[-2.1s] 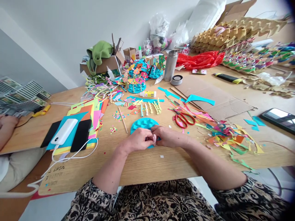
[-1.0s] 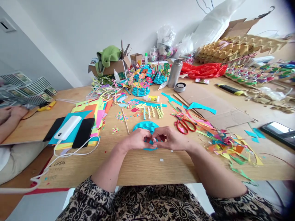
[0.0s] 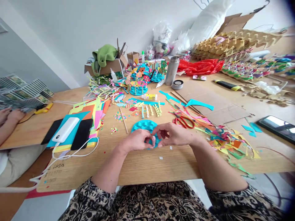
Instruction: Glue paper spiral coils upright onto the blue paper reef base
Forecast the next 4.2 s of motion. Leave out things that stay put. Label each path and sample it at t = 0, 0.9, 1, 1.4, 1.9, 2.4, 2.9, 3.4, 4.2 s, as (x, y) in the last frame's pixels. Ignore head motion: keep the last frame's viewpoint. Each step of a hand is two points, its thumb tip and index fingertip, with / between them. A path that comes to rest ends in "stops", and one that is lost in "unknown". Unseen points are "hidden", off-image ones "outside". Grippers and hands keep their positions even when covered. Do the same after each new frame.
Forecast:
cream-white paper spiral coil: (147, 110) (147, 110) (147, 110) (147, 110) (147, 110) (147, 110) (147, 110) (147, 110) (141, 113)
left hand: (154, 148)/(154, 146) (153, 144)/(153, 146) (152, 144)/(154, 146) (152, 144)/(154, 147) (153, 144)/(154, 147) (152, 146)/(155, 147) (148, 131)/(149, 133) (137, 119)/(139, 122) (139, 116)/(138, 114)
right hand: (158, 149)/(153, 138) (155, 141)/(155, 138) (155, 139)/(157, 139) (155, 138)/(160, 138) (156, 138)/(159, 139) (168, 109)/(168, 117) (162, 111)/(165, 118) (151, 113)/(152, 116) (146, 118)/(149, 121)

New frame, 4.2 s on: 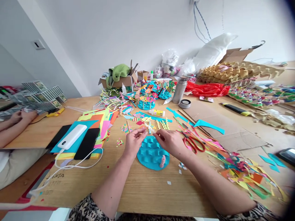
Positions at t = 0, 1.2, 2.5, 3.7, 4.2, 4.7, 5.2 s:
cream-white paper spiral coil: (150, 129) (155, 155) (143, 153) (145, 157) (145, 157) (145, 158) (145, 160)
left hand: (148, 132)/(147, 129) (159, 148)/(155, 149) (149, 163)/(145, 160) (146, 164)/(144, 163) stops
right hand: (155, 135)/(157, 137) (153, 139)/(156, 142) (165, 128)/(164, 133) (164, 130)/(163, 135) (164, 130)/(163, 136) (157, 137)/(159, 140) (142, 155)/(144, 157)

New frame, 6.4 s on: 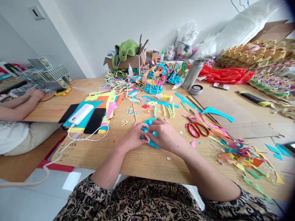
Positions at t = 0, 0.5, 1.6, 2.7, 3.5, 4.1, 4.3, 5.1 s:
cream-white paper spiral coil: (148, 139) (149, 139) (149, 138) (148, 138) (149, 136) (148, 136) (151, 134) (151, 134)
left hand: (148, 141)/(149, 141) (148, 141)/(149, 140) (148, 140)/(149, 142) (152, 137)/(151, 135) (151, 140)/(151, 130) (151, 137)/(151, 129) (139, 121)/(145, 121) (140, 124)/(144, 123)
right hand: (145, 133)/(150, 138) (148, 133)/(149, 136) (147, 132)/(150, 137) (148, 129)/(151, 135) (180, 101)/(174, 109) (171, 113)/(171, 120) (171, 117)/(169, 120) (170, 115)/(172, 121)

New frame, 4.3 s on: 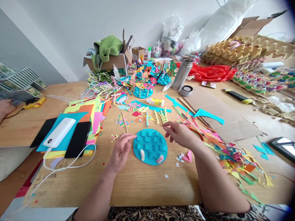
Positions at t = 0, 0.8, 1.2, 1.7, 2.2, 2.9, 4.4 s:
pale blue paper spiral coil: (147, 118) (147, 118) (147, 118) (147, 116) (154, 118) (154, 124) (152, 132)
left hand: (129, 143)/(137, 137) (132, 142)/(136, 138) (132, 141)/(137, 139) (130, 140)/(136, 139) (132, 138)/(135, 135) (152, 134)/(152, 131) (151, 139)/(151, 139)
right hand: (164, 128)/(162, 130) (163, 125)/(165, 131) (159, 123)/(160, 126) (147, 119)/(150, 122) (150, 120)/(154, 123) (151, 129)/(155, 132) (153, 137)/(156, 138)

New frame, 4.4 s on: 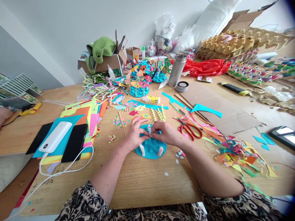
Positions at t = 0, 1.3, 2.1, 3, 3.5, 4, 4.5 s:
right hand: (150, 135)/(153, 136) (152, 137)/(153, 139) (148, 133)/(151, 134) (148, 135)/(147, 129) (145, 128)/(150, 135) (149, 128)/(151, 130) (146, 126)/(151, 133)

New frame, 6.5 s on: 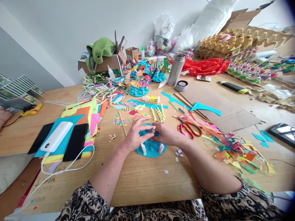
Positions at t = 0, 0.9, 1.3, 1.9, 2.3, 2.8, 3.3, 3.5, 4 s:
pale blue paper spiral coil: (153, 131) (151, 132) stops
left hand: (152, 133)/(155, 129) (152, 133)/(151, 132) (147, 131)/(148, 132) (146, 131)/(148, 131) (146, 131)/(147, 132) (147, 133)/(149, 130) (148, 134)/(151, 129) (150, 134)/(150, 134) (150, 137)/(151, 134)

